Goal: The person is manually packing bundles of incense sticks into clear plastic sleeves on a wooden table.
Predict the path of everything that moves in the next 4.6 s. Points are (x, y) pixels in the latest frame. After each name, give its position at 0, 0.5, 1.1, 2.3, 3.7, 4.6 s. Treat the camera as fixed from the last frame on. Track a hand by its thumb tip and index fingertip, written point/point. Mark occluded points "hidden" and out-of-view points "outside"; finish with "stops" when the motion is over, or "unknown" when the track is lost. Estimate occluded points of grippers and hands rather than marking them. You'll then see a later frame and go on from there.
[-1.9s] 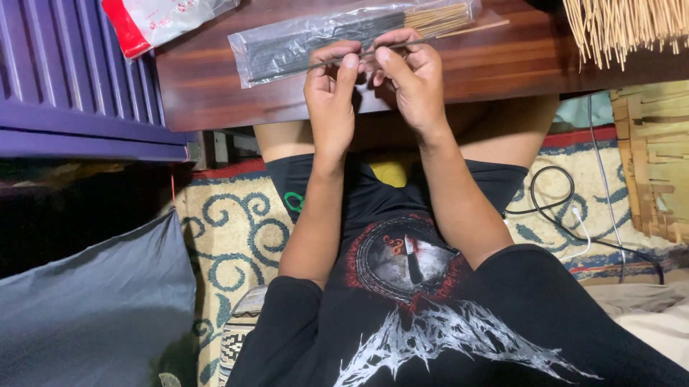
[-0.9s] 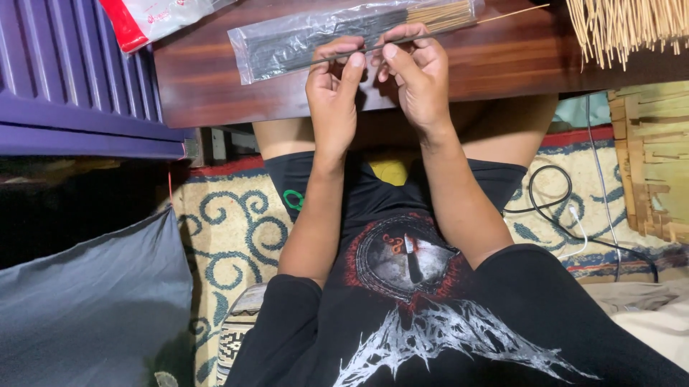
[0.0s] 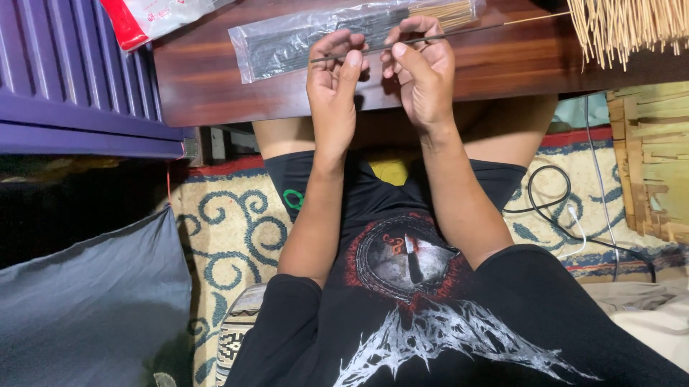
black incense stick with bamboo end: (441, 35) (452, 38) (453, 36) (586, 57) (414, 40) hidden
clear plastic sleeve partly filled with incense: (353, 28) (353, 28) (353, 28) (317, 77) (312, 72) (313, 74)
left hand: (357, 58)/(353, 39) (365, 61)/(358, 41) (349, 55)/(346, 40) (305, 67)/(303, 63) stops
right hand: (397, 50)/(407, 23) (394, 49)/(403, 18) (526, 37)/(527, 12) outside/(681, 62) (492, 16)/outside (436, 35)/(436, 16)

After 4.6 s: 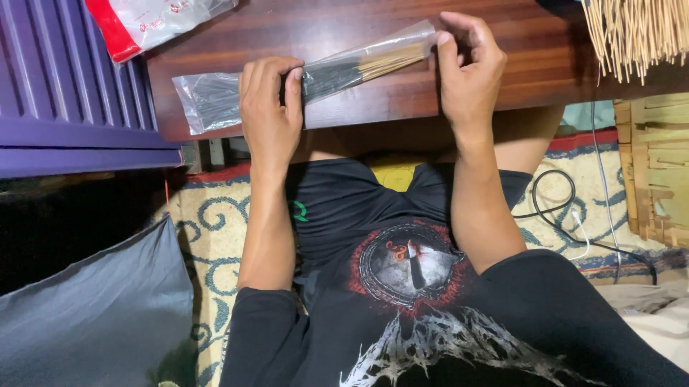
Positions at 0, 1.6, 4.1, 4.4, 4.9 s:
clear plastic sleeve partly filled with incense: (309, 82) (351, 69) (365, 55) stops
black incense stick with bamboo end: hidden hidden hidden (577, 14) (519, 71)
left hand: (299, 74)/(299, 67) (327, 67)/(326, 53) unknown
right hand: (438, 38)/(438, 18) (458, 28)/(454, 38) outside (623, 38)/(620, 32) (538, 76)/(538, 62)

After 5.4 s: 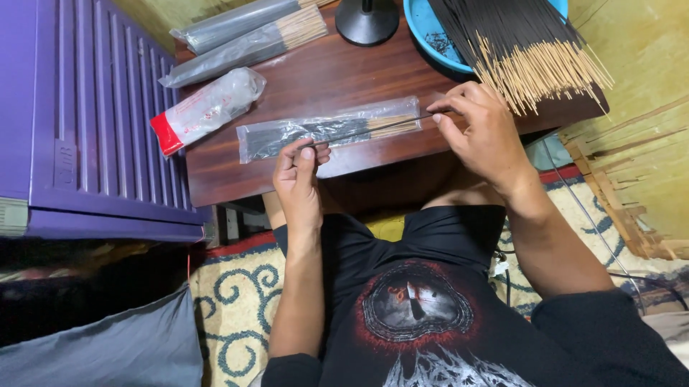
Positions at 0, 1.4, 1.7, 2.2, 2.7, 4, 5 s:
black incense stick with bamboo end: (421, 117) (405, 123) (408, 124) (412, 127) (399, 132) (387, 133) (435, 137)
left hand: (307, 149)/(308, 140) (335, 150)/(328, 134) (334, 151)/(331, 140) (337, 152)/(334, 141) (335, 152)/(331, 140) (310, 151)/(310, 143) (335, 153)/(336, 145)
right hand: (438, 116)/(434, 106) (348, 142)/(346, 135) (348, 147)/(347, 138) (349, 148)/(349, 140) (357, 147)/(358, 139) (370, 140)/(368, 134) (350, 152)/(351, 146)

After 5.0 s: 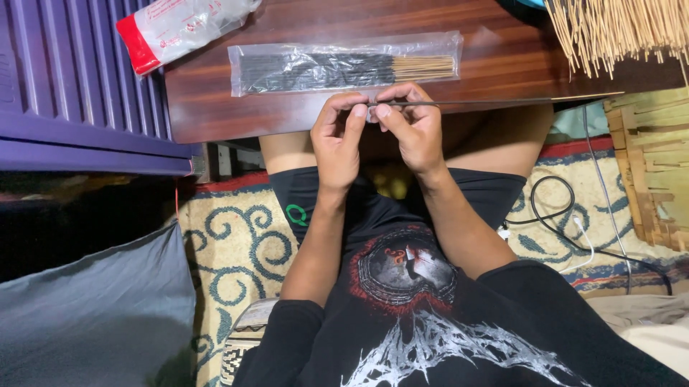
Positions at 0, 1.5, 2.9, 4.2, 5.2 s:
black incense stick with bamboo end: (493, 101) (440, 107) (395, 111) (359, 117) (357, 115)
left hand: (365, 108)/(367, 98) (369, 114)/(368, 103) (379, 118)/(379, 111) (381, 121)/(379, 109) (369, 118)/(366, 110)

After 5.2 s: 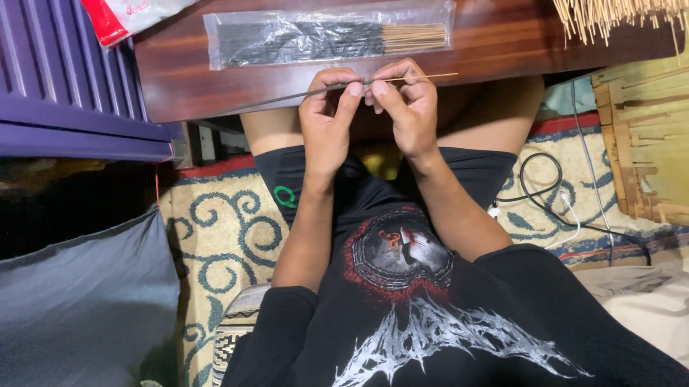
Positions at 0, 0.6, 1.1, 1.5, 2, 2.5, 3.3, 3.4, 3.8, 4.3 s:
black incense stick with bamboo end: (344, 86) (350, 86) (355, 85) (359, 80) (368, 76) (391, 69) (414, 71) (419, 73) (449, 67) (455, 66)
left hand: (359, 89)/(355, 80) (362, 92)/(357, 82) (362, 90)/(362, 84) (359, 87)/(357, 81) (352, 84)/(350, 78) (344, 82)/(345, 72) (356, 86)/(352, 76) (364, 89)/(360, 79) (339, 81)/(337, 71) (326, 82)/(325, 71)
right hand: (378, 87)/(378, 80) (379, 86)/(377, 80) (379, 84)/(375, 80) (384, 81)/(382, 77) (392, 75)/(389, 69) (395, 72)/(393, 65) (393, 76)/(391, 57) (385, 80)/(384, 64) (401, 75)/(405, 60) (410, 74)/(417, 50)

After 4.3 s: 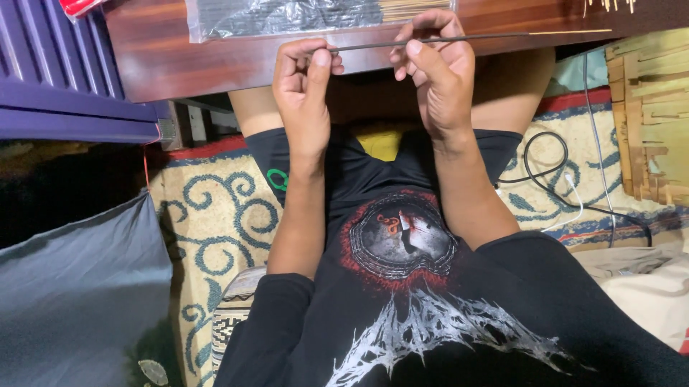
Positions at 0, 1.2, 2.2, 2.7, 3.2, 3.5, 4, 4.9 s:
clear plastic sleeve partly filled with incense: (322, 11) (322, 11) (332, 13) (331, 15) (333, 13) (337, 15) (342, 15) (337, 21)
black incense stick with bamboo end: (463, 39) (446, 10) (598, 22) (556, 14) (514, 15) (459, 17) hidden hidden
left hand: (323, 55)/(321, 43) (283, 36)/(280, 21) (378, 6)/outside (379, 7)/outside (381, 7)/(380, 1) (383, 8)/(385, 1) stops
right hand: (414, 47)/(422, 20) (552, 11)/outside outside (646, 29)/(650, 12) (602, 26)/(644, 13) (552, 21)/(623, 18) (480, 10)/outside (473, 4)/outside

